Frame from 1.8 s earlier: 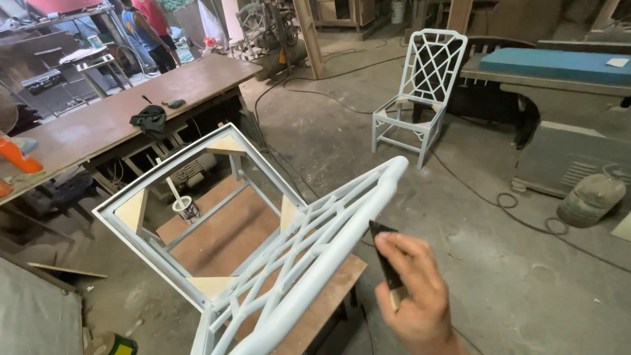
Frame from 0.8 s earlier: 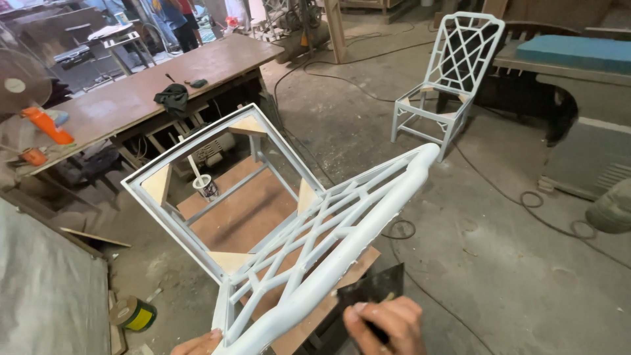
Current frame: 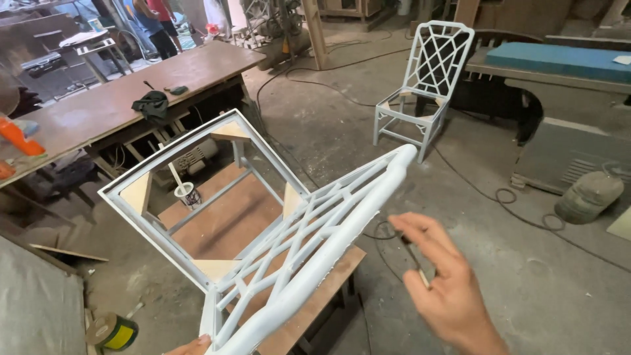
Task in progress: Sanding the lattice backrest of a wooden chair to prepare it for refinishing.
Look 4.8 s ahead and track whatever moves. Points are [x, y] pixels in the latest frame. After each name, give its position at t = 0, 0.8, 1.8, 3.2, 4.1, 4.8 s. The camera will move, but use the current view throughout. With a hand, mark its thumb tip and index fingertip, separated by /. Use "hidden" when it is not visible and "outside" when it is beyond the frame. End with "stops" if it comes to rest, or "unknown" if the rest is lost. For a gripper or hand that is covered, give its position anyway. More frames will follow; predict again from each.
dark metal scraper with a yellow mark: [409, 252] [397, 256] [331, 313] outside [301, 352] [300, 332]
left hand: [206, 334]/[210, 331] outside/[212, 335] outside/[213, 341] outside/[194, 352] outside/[199, 346] [205, 344]/[194, 340]
right hand: [413, 269]/[391, 219] [398, 281]/[391, 234] outside/[344, 306] outside outside/[272, 353] outside/[278, 325]

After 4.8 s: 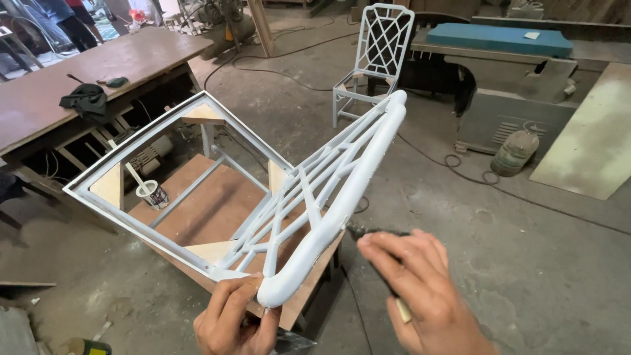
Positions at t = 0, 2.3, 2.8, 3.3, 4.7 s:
dark metal scraper with a yellow mark: [377, 247] hidden hidden [357, 120] [341, 19]
wide metal putty knife smeared with white filler: [291, 342] [80, 190] [174, 147] [231, 82] [350, 118]
left hand: [275, 287]/[266, 285] [52, 133]/[40, 134] [106, 101]/[86, 99] [200, 38]/[183, 38] [315, 105]/[299, 96]

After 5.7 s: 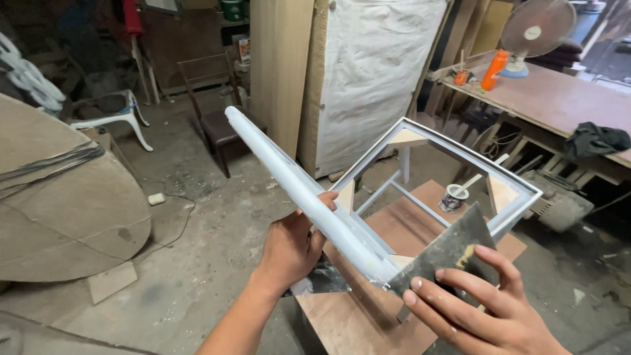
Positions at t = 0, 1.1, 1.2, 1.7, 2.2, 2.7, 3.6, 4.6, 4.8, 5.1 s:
dark metal scraper with a yellow mark: [452, 262] [402, 226] [442, 219] [436, 226] [436, 237] [428, 242] [351, 181] [350, 185] [350, 188] [351, 200]
wide metal putty knife smeared with white filler: [317, 280] [317, 270] [319, 269] [320, 263] [320, 262] [307, 280] [303, 283] [308, 281] [306, 279] [302, 281]
left hand: [326, 223]/[330, 205] [332, 216]/[333, 190] [332, 216]/[333, 189] [333, 215]/[336, 185] [334, 213]/[324, 210] [318, 229]/[320, 202] [315, 229]/[320, 203] [323, 230]/[311, 217] [322, 228]/[308, 215] [318, 234]/[313, 202]
right hand: [424, 307]/[405, 295] [420, 286]/[379, 257] [447, 282]/[407, 254] [423, 274]/[387, 263] [410, 281]/[379, 267] [419, 295]/[396, 279] [321, 244]/[309, 221] [337, 236]/[309, 234] [347, 239]/[319, 234] [360, 256]/[331, 238]

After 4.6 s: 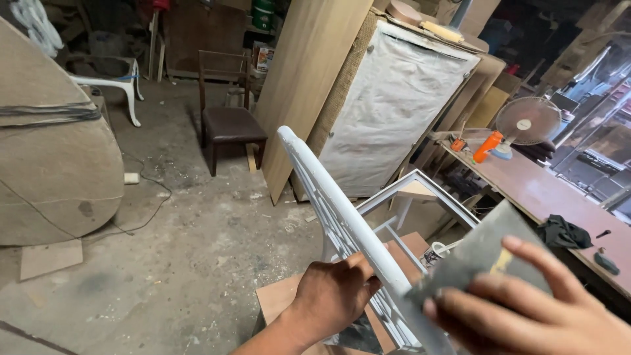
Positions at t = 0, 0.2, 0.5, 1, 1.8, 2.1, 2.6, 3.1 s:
dark metal scraper with a yellow mark: [483, 266] [474, 267] [471, 278] [398, 243] [433, 211] [462, 232] [482, 252] [472, 234]
left hand: [378, 283]/[370, 266] [377, 281]/[367, 264] [373, 286]/[377, 252] [374, 285]/[365, 271] [395, 279]/[382, 269] [394, 284]/[382, 274] [389, 282]/[378, 272] [390, 278]/[378, 272]
right hand: [451, 314]/[425, 305] [459, 319]/[430, 306] [482, 345]/[439, 313] [433, 280]/[383, 256] [430, 274]/[391, 244] [440, 285]/[409, 262] [464, 292]/[425, 272] [423, 275]/[404, 256]

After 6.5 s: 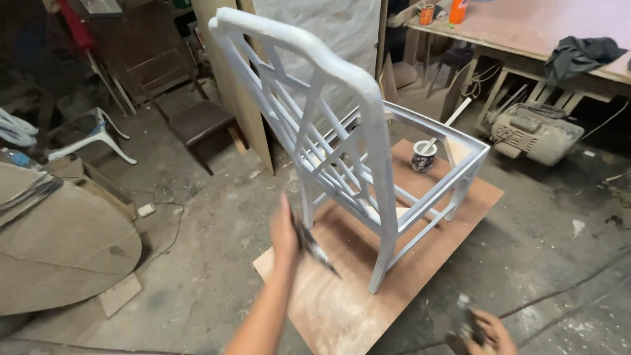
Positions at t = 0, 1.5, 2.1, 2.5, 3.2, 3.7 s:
dark metal scraper with a yellow mark: [467, 323] [454, 247] [453, 137] [384, 117] [189, 244] [150, 259]
wide metal putty knife smeared with white filler: [314, 247] [318, 234] [380, 207] [335, 259] [246, 350] outside
left hand: [286, 200]/[302, 215] [301, 236]/[296, 223] [373, 130]/[374, 122] [310, 204]/[303, 173] [209, 302]/[221, 261] [198, 318]/[208, 290]
right hand: [453, 324]/[458, 308] [456, 258]/[436, 237] [463, 142]/[480, 141] [397, 129]/[379, 112] [215, 241]/[164, 252] [198, 274]/[153, 299]

